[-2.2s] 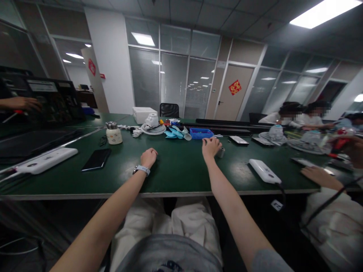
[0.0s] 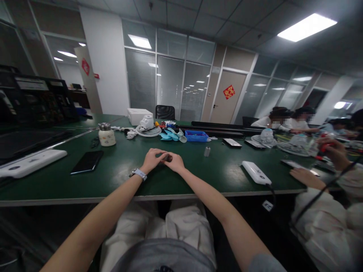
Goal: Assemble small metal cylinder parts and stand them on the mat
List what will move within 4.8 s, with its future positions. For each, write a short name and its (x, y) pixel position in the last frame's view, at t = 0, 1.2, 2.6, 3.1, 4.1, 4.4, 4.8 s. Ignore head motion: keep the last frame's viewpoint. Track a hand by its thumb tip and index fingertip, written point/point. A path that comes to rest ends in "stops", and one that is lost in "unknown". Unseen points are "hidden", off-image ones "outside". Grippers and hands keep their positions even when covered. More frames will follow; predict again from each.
small metal cylinder: (168, 158) (178, 153) (213, 147) (214, 153) stops
small black screw: (155, 159) (155, 159) (155, 159) (155, 159) (178, 148) hidden hidden
left hand: (166, 154)/(167, 153) (151, 150)/(149, 153) (148, 154)/(150, 155) stops
right hand: (162, 161)/(163, 156) (178, 148)/(177, 152) (210, 145)/(214, 144) (212, 154)/(217, 151) (177, 148)/(177, 148) (216, 147)/(216, 147) (217, 149)/(217, 149)

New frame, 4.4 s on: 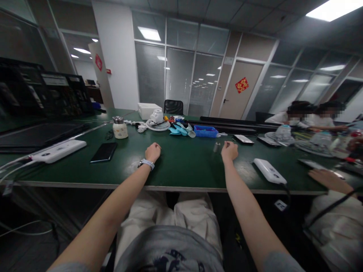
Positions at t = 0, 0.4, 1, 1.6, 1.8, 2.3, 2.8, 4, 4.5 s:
small metal cylinder: (217, 147) (217, 147) (217, 147) (206, 145) (188, 148) (176, 150) (176, 150) (187, 146) (187, 145)
left hand: (157, 148)/(161, 149) (158, 148)/(161, 150) (158, 149)/(161, 150) (164, 146)/(165, 147) (173, 146)/(171, 147) (174, 148)/(174, 146) (169, 146)/(166, 147) (166, 148)/(164, 150) (166, 148)/(164, 149)
right hand: (227, 142)/(227, 143) (228, 145)/(228, 145) (226, 144)/(228, 142) (201, 145)/(206, 145) (182, 147)/(187, 147) (171, 151)/(175, 149) (172, 152)/(176, 150) (188, 142)/(186, 144) (188, 141)/(187, 142)

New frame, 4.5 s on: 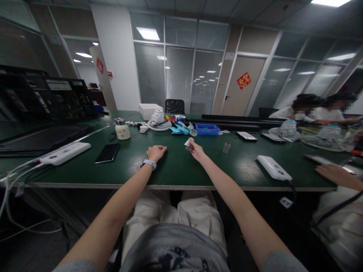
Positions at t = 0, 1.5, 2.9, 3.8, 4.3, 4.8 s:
small metal cylinder: (188, 144) (217, 145) stops
small metal cylinder: (226, 148) (226, 148) hidden hidden (227, 146) (187, 142)
left hand: (167, 147)/(165, 149) (160, 147)/(163, 148) (160, 147)/(164, 150) (160, 147)/(164, 150) (161, 147)/(165, 150) (164, 145)/(167, 144)
right hand: (189, 140)/(188, 141) (165, 151)/(167, 150) (220, 140)/(220, 140) (224, 139)/(226, 138) (224, 148)/(228, 147) (183, 143)/(186, 140)

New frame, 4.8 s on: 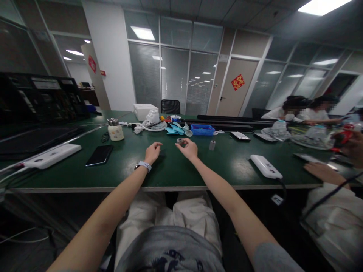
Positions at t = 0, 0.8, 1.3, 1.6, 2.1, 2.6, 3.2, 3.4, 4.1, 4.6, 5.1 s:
small metal cylinder: (181, 143) (170, 150) (176, 149) (181, 145) (183, 144) (180, 145) (189, 135) (215, 135) (221, 146) stops
left hand: (159, 146)/(162, 145) (165, 143)/(166, 144) (167, 151)/(164, 152) (164, 146)/(163, 150) (162, 146)/(163, 150) (162, 146)/(162, 150) (162, 146)/(162, 150) (162, 147)/(162, 150) (162, 147)/(162, 149) (156, 147)/(157, 147) (157, 148)/(157, 147)
right hand: (178, 144)/(182, 141) (167, 154)/(170, 149) (173, 146)/(176, 147) (182, 141)/(182, 145) (184, 139)/(182, 144) (182, 140)/(181, 145) (187, 139)/(192, 134) (212, 134)/(218, 131) (220, 147)/(227, 145) (163, 154)/(164, 151) (205, 137)/(205, 137)

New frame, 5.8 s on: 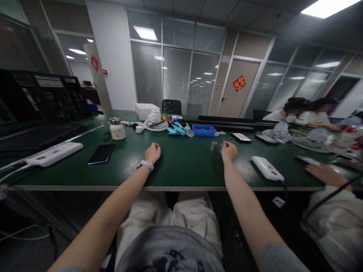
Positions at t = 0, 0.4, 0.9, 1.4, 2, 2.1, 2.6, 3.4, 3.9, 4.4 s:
small metal cylinder: (213, 146) (213, 146) (214, 146) (175, 148) (179, 147) (181, 146) (186, 145) (179, 145) (191, 137) (215, 145)
left hand: (158, 148)/(159, 147) (159, 148)/(159, 147) (159, 148)/(160, 147) (171, 145)/(172, 144) (169, 150)/(166, 152) (169, 152)/(166, 153) unknown
right hand: (226, 142)/(225, 142) (223, 142)/(226, 139) (212, 144)/(217, 145) (170, 150)/(172, 147) (178, 145)/(181, 145) (182, 142)/(182, 144) (189, 140)/(182, 143) (181, 143)/(180, 141) (189, 141)/(191, 138) (212, 144)/(215, 144)

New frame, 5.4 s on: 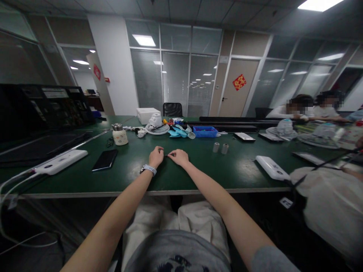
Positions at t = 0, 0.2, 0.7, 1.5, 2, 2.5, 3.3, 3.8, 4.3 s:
small metal cylinder: (225, 149) (225, 149) (225, 149) hidden hidden (225, 148) (184, 147) (175, 153) (176, 153)
left hand: (161, 151)/(162, 149) (161, 151)/(163, 149) (162, 151)/(164, 151) (163, 151)/(165, 151) (163, 152)/(165, 151) (163, 151)/(165, 151) (168, 151)/(170, 150) (172, 149)/(173, 149) (169, 155)/(167, 155)
right hand: (166, 156)/(168, 155) (166, 157)/(167, 153) (191, 143)/(191, 143) (220, 141)/(219, 142) (219, 143)/(218, 142) (224, 147)/(229, 144) (182, 147)/(185, 144) (170, 155)/(173, 152) (172, 155)/(176, 152)

